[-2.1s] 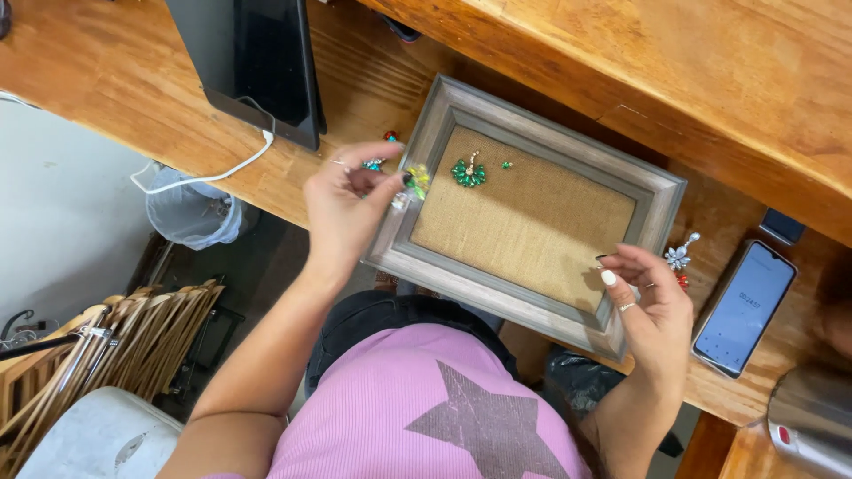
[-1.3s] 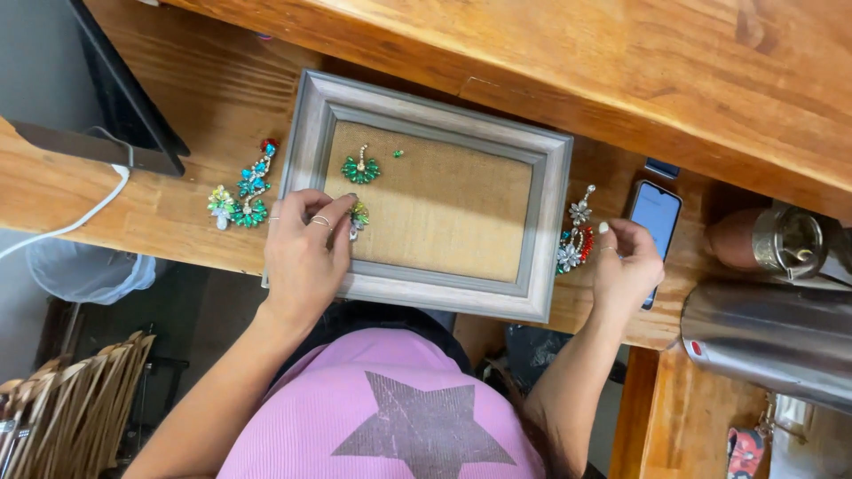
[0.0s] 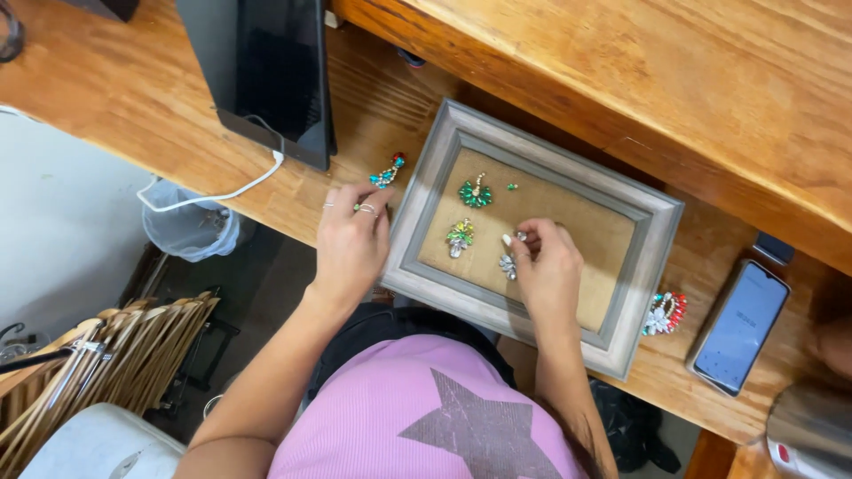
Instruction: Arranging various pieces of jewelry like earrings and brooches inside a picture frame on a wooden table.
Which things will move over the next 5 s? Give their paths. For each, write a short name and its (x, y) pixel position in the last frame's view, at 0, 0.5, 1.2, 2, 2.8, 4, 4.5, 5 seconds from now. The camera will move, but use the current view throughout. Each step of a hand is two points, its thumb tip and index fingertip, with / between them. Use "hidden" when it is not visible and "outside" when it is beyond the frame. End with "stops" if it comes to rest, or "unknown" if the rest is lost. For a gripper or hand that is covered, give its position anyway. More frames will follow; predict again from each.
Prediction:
green fan-shaped earring: (372, 213) (372, 213) (372, 213) (372, 213) (372, 213) (372, 213) (375, 198) (377, 186)
white crystal flower earring: (658, 319) (658, 319) (658, 319) (658, 319) hidden (587, 287) stops
teal drop earring: (386, 174) (397, 188) (417, 213) (563, 281) stops
left hand: (378, 205)/(392, 192) (387, 169)/(389, 161) (460, 207)/(463, 196) (566, 254)/(563, 250) (507, 273)/(512, 267) (356, 212)/(363, 200) (377, 188)/(387, 188) (376, 193)/(368, 187)
right hand: (514, 242)/(521, 231) (566, 270)/(587, 257) (572, 282)/(583, 273) (560, 291)/(574, 285) (651, 309)/(659, 311) (593, 275)/(610, 273) (613, 297)/(634, 288) (606, 295)/(624, 285)

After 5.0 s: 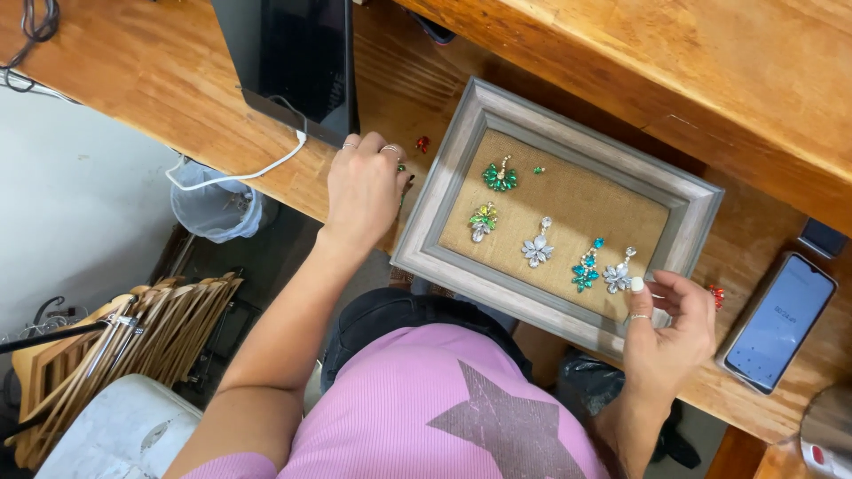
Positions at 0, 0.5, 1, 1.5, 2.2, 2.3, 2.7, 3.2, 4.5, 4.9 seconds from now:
yellow-green crystal earring: (372, 184) (372, 184) (372, 184) (372, 184) (372, 184) (372, 184) (372, 184) (372, 184) (370, 185) (502, 240)
green fan-shaped earring: (402, 168) (417, 176) (438, 188) (580, 207) (584, 214) (582, 214) (588, 213) (577, 211) stops
teal drop earring: (702, 300) (702, 300) (702, 300) (702, 295) (703, 289) (703, 288) (686, 235) (630, 214) (625, 227) (625, 227)
left hand: (401, 174)/(393, 168) (401, 169)/(397, 167) (430, 155)/(436, 153) (585, 192)/(592, 189) (596, 187)/(599, 190) (593, 187)/(594, 190) (600, 187)/(593, 182) (452, 205)/(462, 202) (377, 197)/(370, 167) (520, 253)/(502, 221)
right hand: (638, 283)/(659, 274) (741, 312)/(750, 310) (703, 301)/(713, 295) (690, 298)/(701, 284) (687, 297)/(696, 286) (689, 297)/(700, 288) (677, 231)/(692, 218) (645, 195)/(652, 184) (679, 284)/(686, 277) (696, 298)/(703, 298)

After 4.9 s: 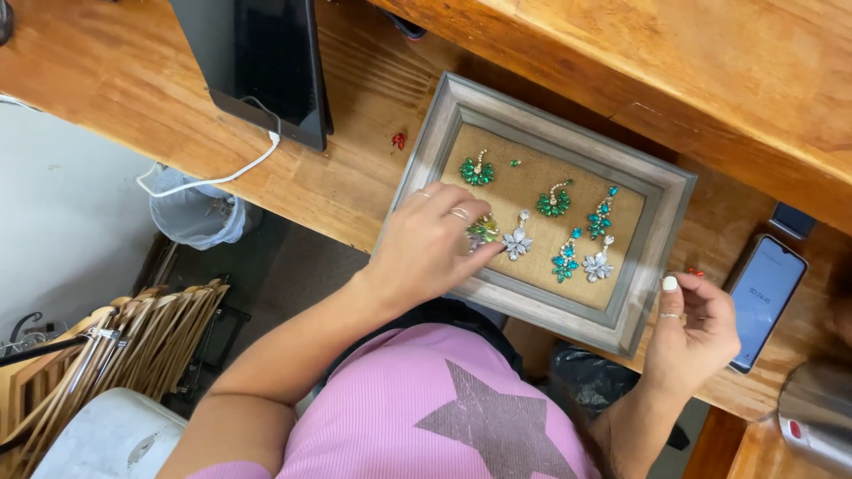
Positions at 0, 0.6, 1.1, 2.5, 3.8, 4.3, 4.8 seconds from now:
yellow-green crystal earring: (482, 232) (503, 204) stops
curved red crystal earring: (695, 274) (695, 274) (693, 282) (553, 238) stops
left hand: (499, 244)/(480, 212) (516, 216)/(494, 196) (509, 220)/(504, 185) (408, 170)/(419, 144) (526, 192)/(535, 194) (518, 186)/(515, 190) (496, 246)/(498, 211)
right hand: (673, 280)/(680, 279) (700, 300)/(708, 299) (691, 280)/(711, 282) (575, 240)/(582, 237) (606, 272)/(610, 277) (624, 274)/(629, 279) (611, 261)/(627, 255)

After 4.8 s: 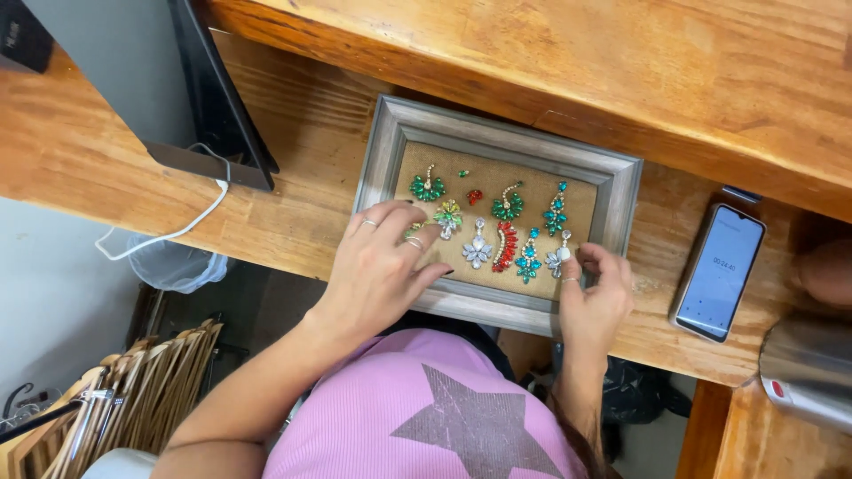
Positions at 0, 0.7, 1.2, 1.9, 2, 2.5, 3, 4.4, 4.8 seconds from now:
yellow-green crystal earring: (414, 230) (417, 232) (420, 231) (321, 208) (326, 207) (327, 201) (329, 193) stops
yellow-green crystal earring: (447, 218) (447, 218) (447, 218) (447, 218) (447, 218) (447, 218) (455, 221) (324, 233) (324, 233)
white crystal flower earring: (558, 261) (560, 267) (636, 264) (633, 257) (639, 252) stops
teal drop earring: (528, 259) (528, 259) (528, 259) (528, 259) (528, 259) (524, 259) (566, 270) (622, 299) (622, 299)
left hand: (445, 263)/(440, 230) (421, 251)/(410, 219) (421, 243)/(417, 226) (308, 210)/(310, 196) (315, 212)/(317, 199) (364, 227)/(360, 202) (464, 234)/(451, 198) (334, 245)/(330, 217) (353, 235)/(353, 207)
right hand: (568, 257)/(582, 249) (573, 254)/(580, 257) (652, 251)/(659, 256) (651, 254)/(659, 247) (606, 248)/(614, 245) (531, 235)/(545, 229) (583, 254)/(599, 249) (543, 242)/(551, 232) (502, 238)/(516, 230)

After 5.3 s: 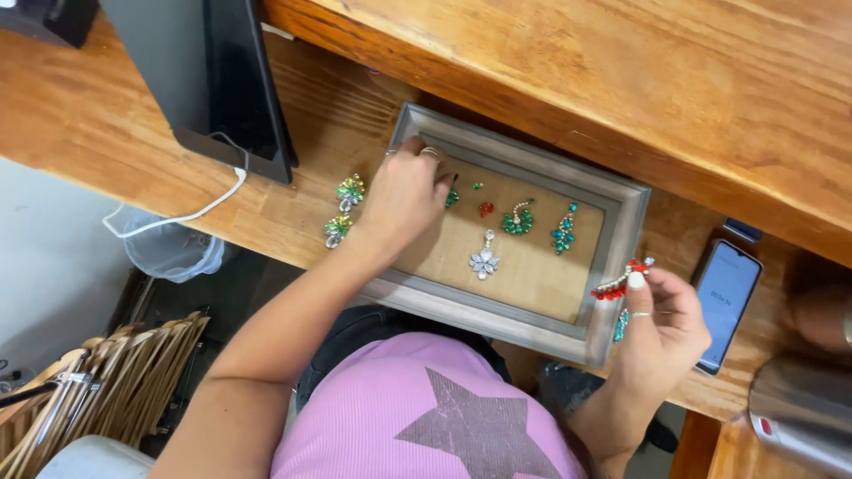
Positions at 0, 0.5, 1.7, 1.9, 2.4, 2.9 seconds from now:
green fan-shaped earring: (450, 196) (447, 190) (359, 200) (354, 201) stops
white crystal flower earring: (485, 261) (485, 261) (486, 258) (491, 259) (613, 290) hidden
left hand: (445, 182)/(437, 172) (444, 191)/(437, 185) (355, 192)/(354, 175) (349, 196)/(348, 176) (352, 193)/(352, 177) (453, 187)/(463, 181)
right hand: (629, 274)/(645, 270) (634, 291)/(640, 287) (487, 240)/(501, 231) (498, 238)/(506, 235) (640, 275)/(660, 277) (649, 248)/(658, 245)

